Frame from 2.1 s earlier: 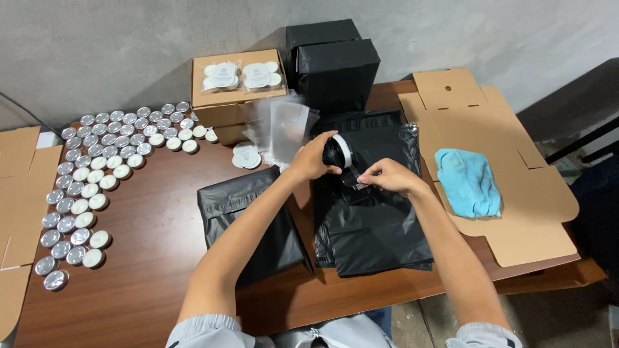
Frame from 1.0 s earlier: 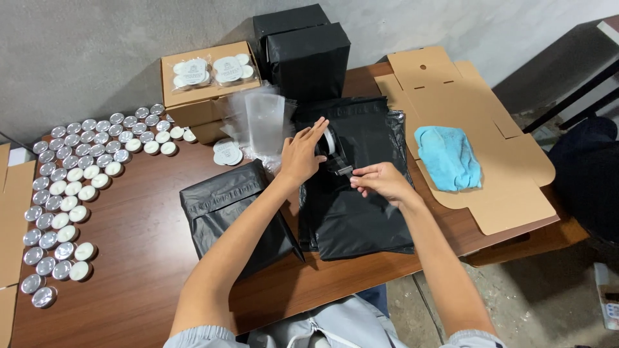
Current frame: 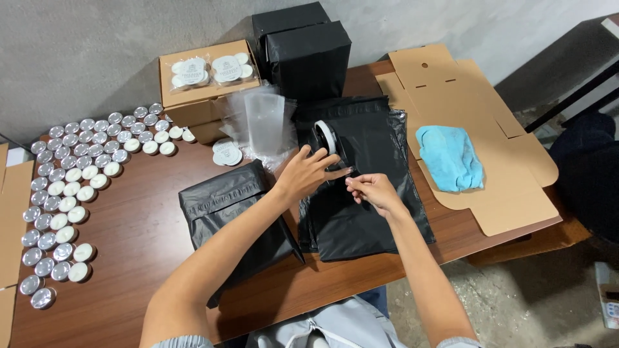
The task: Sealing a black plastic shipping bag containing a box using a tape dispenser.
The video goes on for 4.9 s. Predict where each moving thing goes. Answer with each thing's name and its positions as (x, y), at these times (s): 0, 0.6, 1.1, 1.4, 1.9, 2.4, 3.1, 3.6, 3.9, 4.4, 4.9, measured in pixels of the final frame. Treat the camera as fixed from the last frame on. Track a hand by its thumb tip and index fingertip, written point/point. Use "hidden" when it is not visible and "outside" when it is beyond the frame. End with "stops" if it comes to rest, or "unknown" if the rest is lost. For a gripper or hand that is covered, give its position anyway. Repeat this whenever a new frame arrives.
box wrapped in black shipping bag: (236, 218) (236, 218) (229, 233) (230, 232) (230, 231) (229, 230) (229, 229) (233, 228) stops
strip of clear tape: (346, 178) (308, 201) (227, 204) (228, 207) (226, 202) (220, 207) (219, 199) (224, 202) stops
left hand: (321, 172)/(347, 169) (281, 183)/(285, 172) (216, 202)/(209, 184) (228, 215)/(222, 184) (220, 198)/(219, 183) (215, 202)/(211, 181) (220, 197)/(219, 174) (223, 197)/(225, 171) (222, 198)/(226, 177) (223, 204)/(220, 176) (222, 204)/(220, 178)
right hand: (349, 182)/(347, 182) (316, 207)/(311, 201) (235, 210)/(231, 178) (234, 209)/(234, 174) (228, 207)/(228, 177) (231, 217)/(233, 192) (224, 202)/(219, 201) (228, 206)/(227, 208) (230, 205)/(227, 208) (227, 207)/(227, 210) (230, 218)/(230, 218)

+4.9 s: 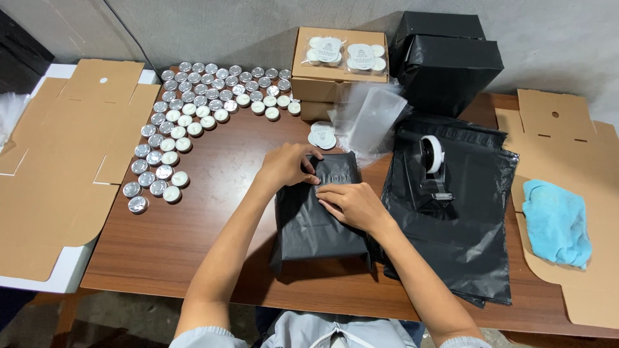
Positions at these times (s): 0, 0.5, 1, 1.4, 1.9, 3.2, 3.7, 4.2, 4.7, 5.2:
box wrapped in black shipping bag: (320, 210) (320, 211) (320, 209) (323, 208) (317, 206) (306, 205) (305, 210) (307, 211) (310, 212) (317, 200)
left hand: (316, 183)/(320, 157) (311, 177)/(320, 158) (309, 175)/(316, 153) (298, 183)/(274, 179) (289, 186)/(274, 181) (299, 146)/(296, 132) (295, 146)/(292, 145) (298, 171)/(294, 162) (297, 178)/(302, 155) (336, 142)/(321, 140)
right hand: (322, 199)/(320, 199) (320, 209)/(319, 197) (356, 203)/(359, 190) (339, 201)/(367, 181) (333, 196)/(357, 165) (305, 146)/(305, 141) (304, 144)/(299, 141) (315, 149)/(303, 150) (317, 168)/(307, 157) (460, 186)/(460, 184)

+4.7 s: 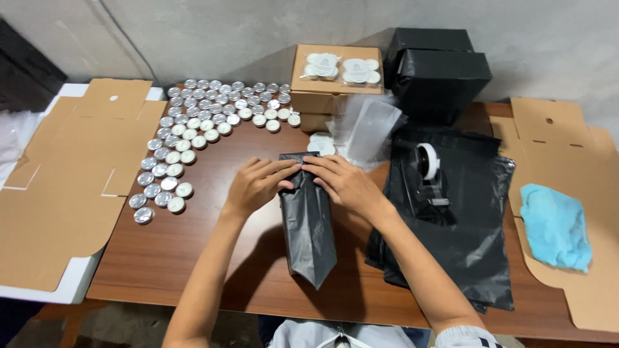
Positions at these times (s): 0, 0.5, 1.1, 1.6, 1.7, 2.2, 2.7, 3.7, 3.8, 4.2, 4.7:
box wrapped in black shipping bag: (308, 219) (313, 208) stops
black tape dispenser with tape roll: (428, 181) (428, 181) (431, 183) (430, 184) (431, 183) (432, 183) (432, 183) (440, 189) stops
strip of clear tape: hidden hidden hidden (442, 186) (442, 186) (443, 200) (434, 208) (431, 214) (432, 214) (425, 219) (440, 220)
left hand: (295, 187)/(300, 165) (331, 152)/(317, 150) (417, 176)/(426, 144) (423, 183)/(429, 147) (423, 182)/(430, 146) (421, 175)/(424, 148) (418, 176)/(421, 150) (437, 205)/(437, 146) (437, 207)/(438, 146) (440, 207)/(446, 143) (446, 197)/(464, 156)
right hand: (313, 177)/(304, 167) (455, 193)/(455, 191) (442, 200)/(439, 198) (443, 192)/(441, 193) (446, 196)/(443, 190) (446, 211)/(445, 204) (434, 220)/(433, 213) (431, 222)/(430, 218) (431, 222)/(431, 217) (426, 223)/(424, 219) (441, 222)/(437, 222)

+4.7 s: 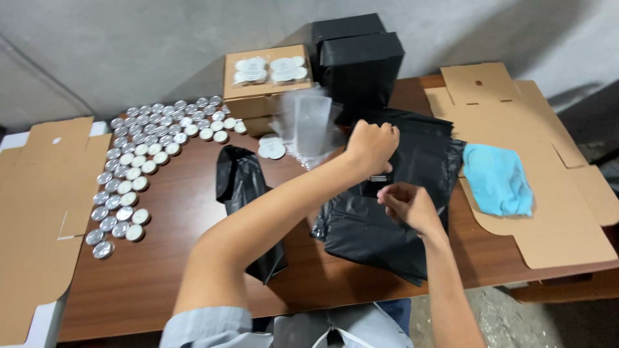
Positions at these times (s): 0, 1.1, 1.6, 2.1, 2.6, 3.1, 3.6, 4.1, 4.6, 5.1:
black tape dispenser with tape roll: (377, 166) (361, 163) stops
strip of clear tape: (380, 193) (252, 150) (249, 150) (248, 158) (243, 166) (238, 168) (236, 171) (236, 173) (239, 171) hidden
left hand: (386, 171)/(392, 130) (234, 165)/(232, 160) (228, 168)/(234, 167) (225, 183)/(233, 173) (228, 184)/(236, 173) (225, 183)/(234, 171) stops
right hand: (381, 195)/(379, 196) (241, 171)/(265, 126) (238, 169)/(268, 127) (251, 156)/(250, 154) (247, 163)/(253, 153) (242, 167)/(238, 161) (240, 174)/(234, 166) (238, 176)/(233, 168) (236, 168)/(242, 154) (254, 167)/(234, 156)

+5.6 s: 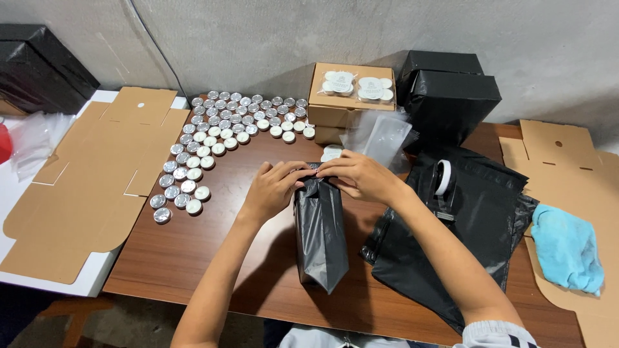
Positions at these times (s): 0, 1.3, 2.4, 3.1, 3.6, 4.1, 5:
box wrapped in black shipping bag: (320, 227) (320, 227) (318, 226) (345, 221) (349, 181) (350, 174) (348, 171)
left hand: (305, 182)/(310, 171) (306, 184)/(309, 172) (301, 181)/(310, 164) (321, 216)/(306, 201) (321, 205)/(305, 165) (324, 197)/(322, 171) (331, 221)/(305, 193)
right hand: (330, 179)/(318, 176) (339, 192)/(320, 181) (300, 251)/(316, 194) (373, 226)/(376, 193) (374, 209)/(396, 161) (372, 199)/(391, 161) (382, 246)/(389, 212)

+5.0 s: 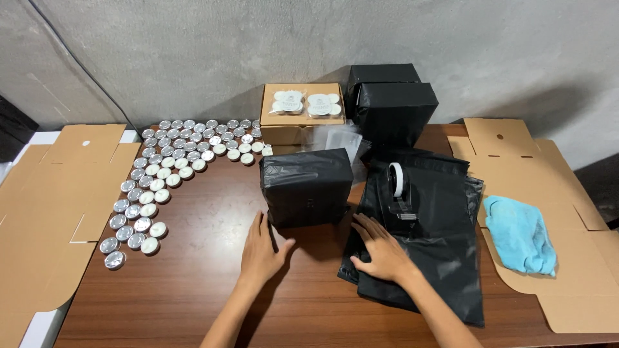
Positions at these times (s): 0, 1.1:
left hand: (294, 241)/(265, 215) (309, 257)/(272, 225)
right hand: (349, 259)/(351, 224) (451, 205)/(428, 166)

